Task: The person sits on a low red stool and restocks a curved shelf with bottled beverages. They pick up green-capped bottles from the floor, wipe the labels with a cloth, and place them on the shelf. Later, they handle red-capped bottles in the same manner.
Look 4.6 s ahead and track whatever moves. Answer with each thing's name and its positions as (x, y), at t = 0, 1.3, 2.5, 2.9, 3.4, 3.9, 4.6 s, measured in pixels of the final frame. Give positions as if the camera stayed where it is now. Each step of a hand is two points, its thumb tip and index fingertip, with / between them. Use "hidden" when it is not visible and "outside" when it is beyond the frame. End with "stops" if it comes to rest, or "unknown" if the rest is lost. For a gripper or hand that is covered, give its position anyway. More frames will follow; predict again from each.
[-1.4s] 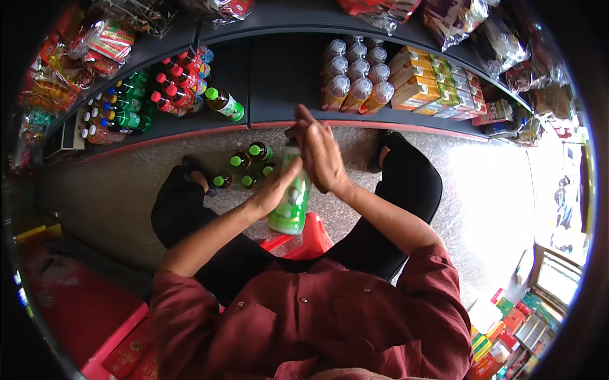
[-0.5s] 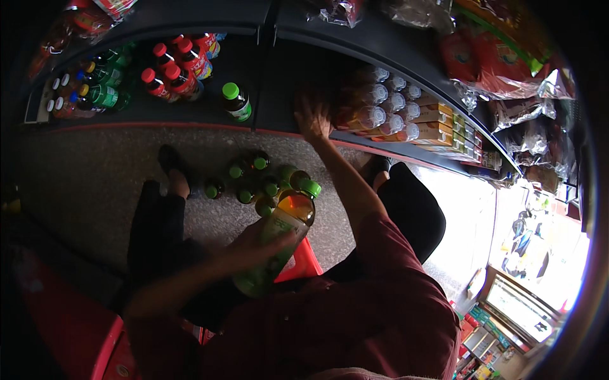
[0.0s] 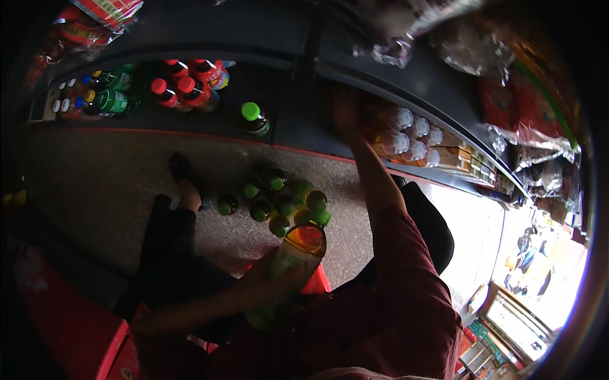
green-capped green tea bottle: (290, 269) (294, 222) (326, 203) (328, 252) (326, 229) (319, 223) (320, 221)
reddish-brown wiping cloth: (341, 112) (373, 203) (345, 205) (348, 188) (370, 209) (350, 214) (370, 180)
left hand: (305, 271)/(296, 252) (308, 212)/(303, 207) (339, 197)/(330, 184) (336, 221)/(346, 250) (346, 239)/(335, 205) (335, 236)/(320, 201) (338, 223)/(322, 204)
right hand: (332, 99)/(331, 86) (375, 187)/(374, 184) (347, 197)/(344, 186) (346, 176)/(345, 153) (362, 200)/(353, 181) (349, 205)/(349, 178) (369, 164)/(371, 155)

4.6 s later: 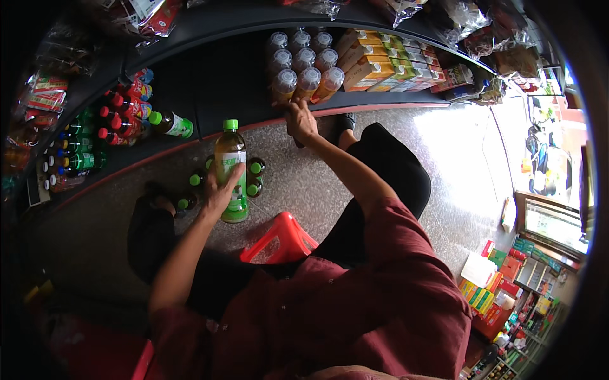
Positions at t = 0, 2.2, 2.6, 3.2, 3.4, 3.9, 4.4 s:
green-capped green tea bottle: (231, 172) (238, 177) (242, 188) (258, 200) (244, 187) (257, 208) (271, 218)
reddish-brown wiping cloth: (297, 128) (331, 145) (287, 154) (285, 173) (279, 177) (287, 196) (299, 206)
left hand: (242, 166)/(232, 160) (249, 175)/(239, 168) (252, 185)/(251, 175) (266, 199)/(263, 180) (256, 187)/(249, 168) (274, 217)/(255, 188) (287, 222)/(267, 192)
right hand: (287, 115)/(286, 106) (314, 135)/(310, 129) (291, 141)/(283, 122) (265, 190)/(250, 171) (263, 175)/(257, 166) (261, 187)/(262, 157) (280, 200)/(278, 173)

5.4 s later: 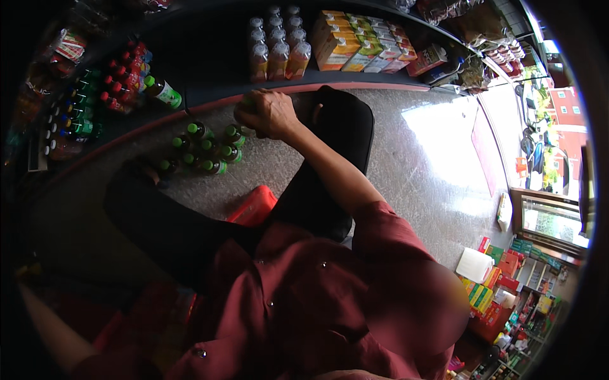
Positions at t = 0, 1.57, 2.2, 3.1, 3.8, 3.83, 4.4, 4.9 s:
green-capped green tea bottle: (247, 106) (239, 118) (228, 119) (218, 44) (215, 43) (216, 42) (212, 36) (212, 36)
reddish-brown wiping cloth: (251, 112) (252, 113) (245, 114) (242, 41) (235, 38) (237, 38) (151, 83) (163, 73)
right hand: (242, 113)/(250, 104) (237, 113)/(245, 101) (241, 108)/(249, 98) (225, 28)/(234, 27) (222, 26)/(227, 26) (222, 25)/(228, 26) (142, 87)/(141, 78) (161, 82)/(159, 70)

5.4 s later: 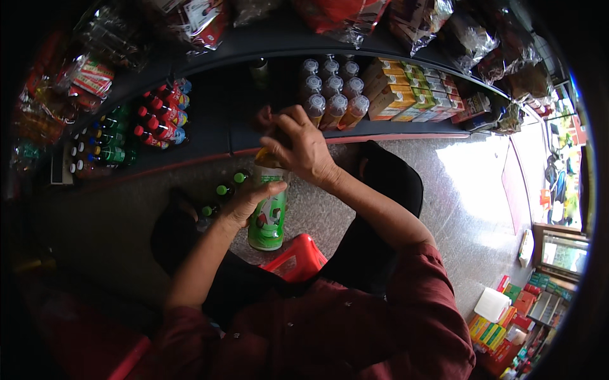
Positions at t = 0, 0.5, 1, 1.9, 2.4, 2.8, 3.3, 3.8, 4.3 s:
green-capped green tea bottle: (268, 199) (269, 202) (287, 191) (273, 202) (280, 195) (250, 161) (251, 152) (268, 189) (260, 186)
reddish-brown wiping cloth: (276, 131) (280, 158) (281, 154) (273, 155) (284, 144) (260, 141) (248, 192) (285, 141) (264, 145)
left hand: (280, 187)/(280, 167) (292, 206)/(283, 179) (297, 207)/(291, 167) (291, 202)/(283, 179) (289, 208)/(296, 173) (228, 129)/(263, 130) (243, 135)/(265, 147) (261, 148)/(284, 160) (244, 141)/(276, 148)
right hand: (264, 142)/(269, 123) (270, 166)/(273, 164) (272, 141)/(271, 158) (271, 162)/(267, 158) (280, 113)/(264, 128) (254, 170)/(264, 125) (260, 200)/(248, 189) (285, 121)/(283, 110) (264, 154)/(257, 144)

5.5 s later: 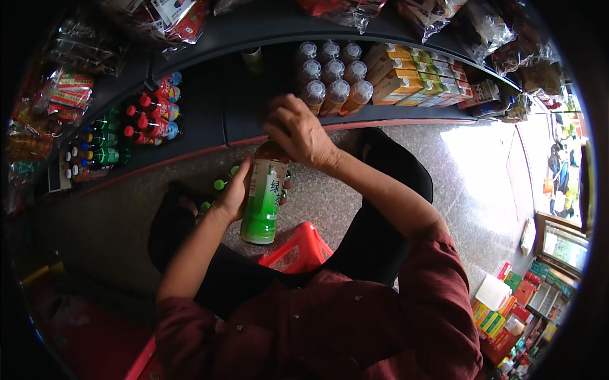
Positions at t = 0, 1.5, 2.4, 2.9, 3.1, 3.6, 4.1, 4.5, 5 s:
green-capped green tea bottle: (265, 190) (254, 120) (256, 70) stops
green-capped green tea bottle: hidden (275, 177) (275, 177) (275, 177) (275, 177) (281, 172) (263, 184) (269, 172) (263, 194)
reddish-brown wiping cloth: (281, 116) (266, 119) (270, 67) (274, 78) (287, 142) (292, 169) (311, 175) (301, 118) (278, 173)
left hand: (247, 152)/(280, 163) (248, 154)/(227, 132) (238, 166)/(227, 148) (240, 168)/(230, 149) (241, 168)/(232, 149) (244, 175)/(236, 155) (276, 207)/(283, 167) (282, 190)/(282, 170) (278, 203)/(268, 173)
right hand: (268, 134)/(266, 122) (249, 114)/(258, 98) (246, 60)/(261, 48) (252, 74)/(263, 56) (276, 147)/(272, 129) (283, 175)/(281, 171) (285, 158)/(277, 141) (295, 95)/(288, 94) (264, 162)/(268, 155)

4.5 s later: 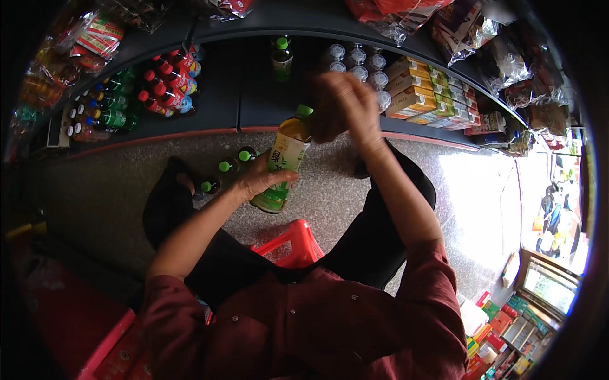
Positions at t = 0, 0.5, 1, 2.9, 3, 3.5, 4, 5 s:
green-capped green tea bottle: (285, 160) (273, 180) (276, 151) (272, 181) (275, 169) (267, 150) (264, 140) (277, 86)
reddish-brown wiping cloth: (328, 112) (292, 162) (304, 144) (297, 178) (305, 130) (330, 125) (306, 142) (298, 89)
left hand: (294, 179)/(295, 160) (286, 192)/(280, 162) (285, 179)/(281, 149) (287, 188)/(285, 155) (289, 189)/(285, 150) (270, 172)/(263, 136) (272, 161)/(259, 124) (240, 138)/(227, 119)
right hand: (328, 89)/(320, 87) (280, 149)/(285, 144) (286, 122)/(272, 117) (280, 150)/(275, 136) (307, 100)/(304, 90) (323, 118)/(311, 112) (270, 130)/(293, 124) (280, 75)/(296, 73)

